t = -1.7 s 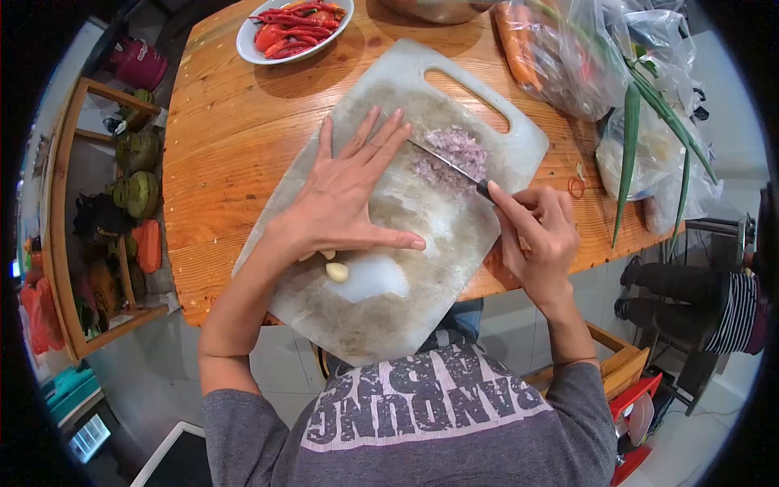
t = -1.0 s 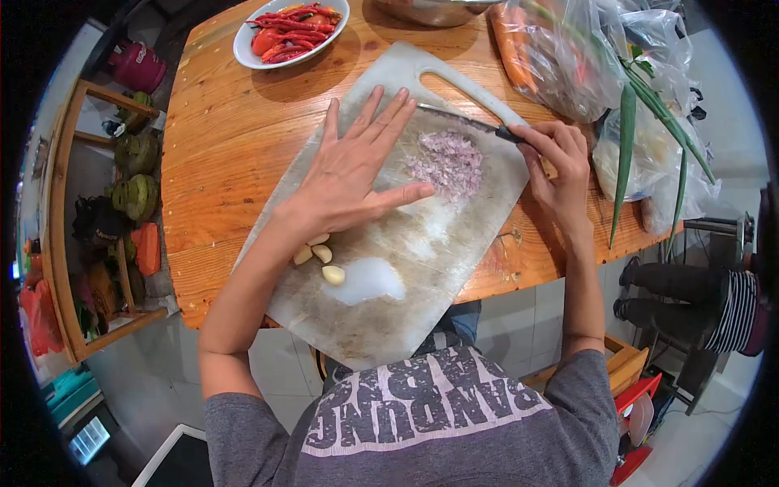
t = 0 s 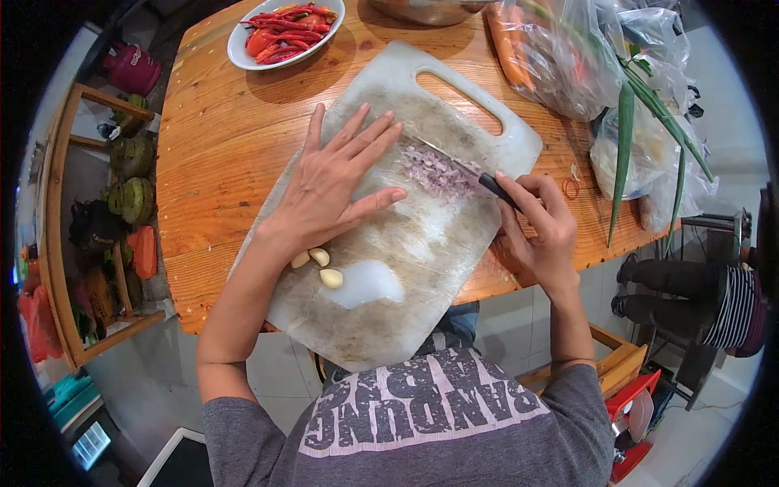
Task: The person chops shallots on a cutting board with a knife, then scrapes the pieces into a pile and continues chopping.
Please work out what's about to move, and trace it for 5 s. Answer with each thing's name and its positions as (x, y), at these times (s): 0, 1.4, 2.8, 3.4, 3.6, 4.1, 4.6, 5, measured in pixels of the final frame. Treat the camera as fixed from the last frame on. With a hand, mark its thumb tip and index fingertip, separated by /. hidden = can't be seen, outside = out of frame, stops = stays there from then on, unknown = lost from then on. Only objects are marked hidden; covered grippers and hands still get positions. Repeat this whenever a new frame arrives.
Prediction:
black-handled kitchen knife: (469, 172) (471, 177) (466, 174) (466, 182) (486, 175) (476, 174) (470, 185) (482, 186)
left hand: (396, 196)/(398, 124) (400, 177)/(413, 117) (401, 173)/(407, 114) (399, 172)/(406, 115) (412, 180)/(415, 124) unknown
right hand: (501, 207)/(498, 176) (508, 227)/(512, 191) (501, 219)/(493, 185) (500, 227)/(492, 193) (534, 213)/(524, 183) (516, 222)/(511, 188) (500, 231)/(498, 196) (521, 238)/(517, 204)

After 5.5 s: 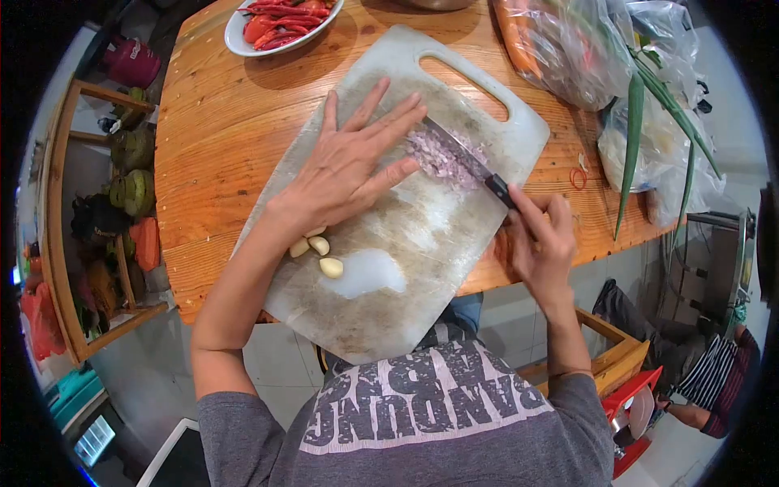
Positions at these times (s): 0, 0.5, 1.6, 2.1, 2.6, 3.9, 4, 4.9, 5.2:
black-handled kitchen knife: (482, 172) (487, 171) (491, 149) (492, 145) (482, 161) (486, 155) (499, 155) (497, 153) (500, 91)
right hand: (519, 226)/(513, 191) (527, 217)/(518, 184) (536, 179)/(523, 147) (530, 185)/(521, 152) (522, 215)/(515, 182) (545, 187)/(537, 162) (551, 191)/(546, 166) (546, 178)/(537, 158) (546, 122)/(534, 107)

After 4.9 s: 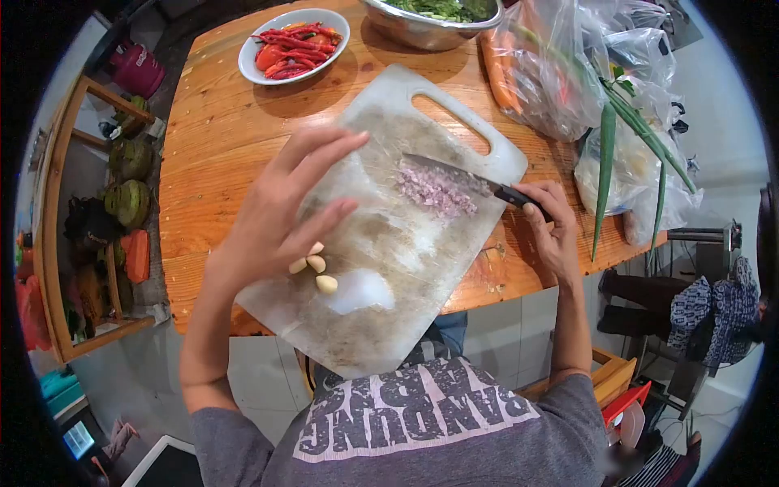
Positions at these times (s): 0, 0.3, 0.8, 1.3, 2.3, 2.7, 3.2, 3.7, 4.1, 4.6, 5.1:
black-handled kitchen knife: (480, 184) (483, 127) (488, 123) (475, 232) (438, 259) (432, 255) (448, 208) (445, 218) (447, 226) (450, 239) (503, 240)
white plastic cutting board: (381, 220) (381, 220) (375, 226) (351, 225) stops
pile of chopped shallots: (436, 190) (436, 190) (436, 190) (411, 224) (409, 217) (409, 217) (413, 217) (420, 223) (417, 221) stops
left hand: (345, 204)/(360, 137) (289, 367)/(280, 286) (261, 365)/(265, 304) (204, 254)/(203, 207) (225, 245)/(218, 209) (224, 246)/(216, 211) (286, 269)/(269, 220) (449, 300)/(449, 241) unknown
right hand: (524, 205)/(516, 187) (524, 154)/(514, 141) (522, 154)/(512, 140) (520, 255)/(513, 236) (493, 264)/(477, 245) (487, 262)/(470, 243) (499, 238)/(489, 214) (485, 254)/(483, 225) (488, 261)/(486, 231) (495, 273)/(491, 243) (539, 278)/(542, 249)

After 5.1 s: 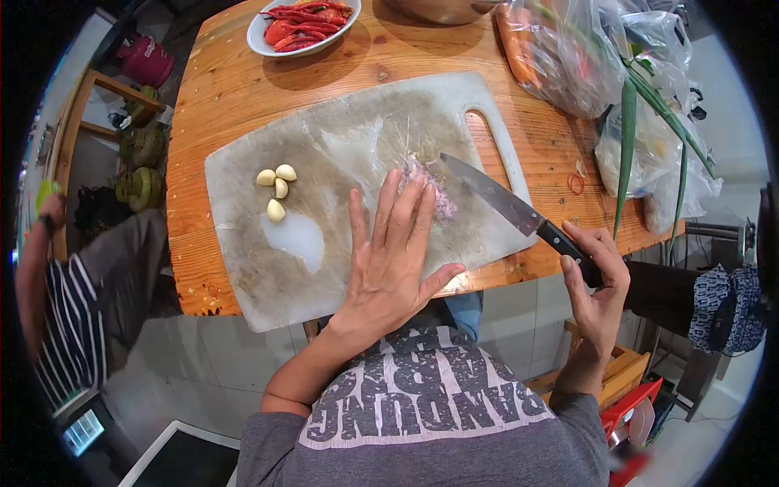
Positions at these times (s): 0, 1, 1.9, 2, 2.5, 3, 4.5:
black-handled kitchen knife: (523, 215) (486, 159) (488, 208) (480, 200) (486, 219) (476, 219) (512, 202)
left hand: (459, 266)/(431, 187) (403, 208)/(407, 189) (376, 216)/(381, 187) (373, 218)/(379, 187) (449, 259)/(465, 206) (490, 292)/(479, 219) (417, 200)/(428, 183)
right hand: (561, 258)/(565, 226) (532, 191)/(528, 166) (535, 216)/(527, 196) (531, 207)/(518, 186) (534, 238)/(525, 222) (516, 250)/(513, 223) (550, 236)/(552, 208)

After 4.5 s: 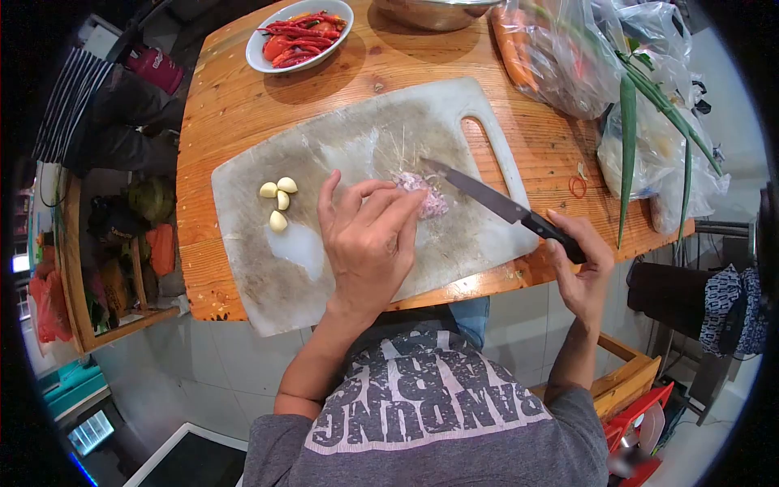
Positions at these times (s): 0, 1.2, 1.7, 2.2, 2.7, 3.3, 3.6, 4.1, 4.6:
black-handled kitchen knife: (509, 208) (470, 171) (479, 161) (475, 164) (512, 201) (509, 203) (494, 186) (470, 192) (434, 222)
left hand: (411, 209)/(421, 193) (349, 207)/(355, 179) (348, 211)/(356, 180) (347, 213)/(358, 176) (347, 218)/(353, 183) (347, 219)/(353, 184) (346, 218)/(352, 183) (340, 219)/(336, 156) (351, 234)/(377, 161)
right hand: (549, 242)/(549, 213) (524, 194)/(511, 169) (541, 167)/(519, 147) (534, 166)/(513, 149) (549, 194)/(538, 178) (546, 188)/(528, 170) (537, 179)/(520, 161) (522, 230)/(516, 199) (471, 265)/(468, 235)

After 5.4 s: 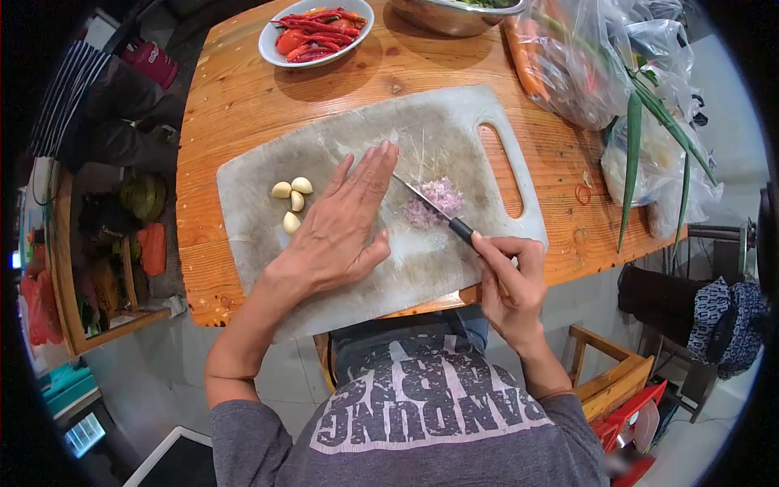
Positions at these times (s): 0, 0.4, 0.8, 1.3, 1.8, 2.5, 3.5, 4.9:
black-handled kitchen knife: (447, 219) (440, 212) (448, 207) (461, 214) (452, 221) (458, 210) (461, 204) (455, 219)
right hand: (480, 263)/(473, 234) (482, 263)/(470, 233) (487, 255)/(477, 225) (502, 261)/(492, 232) (495, 270)/(481, 237) (498, 254)/(488, 224) (506, 248)/(494, 216) (494, 265)/(483, 234)

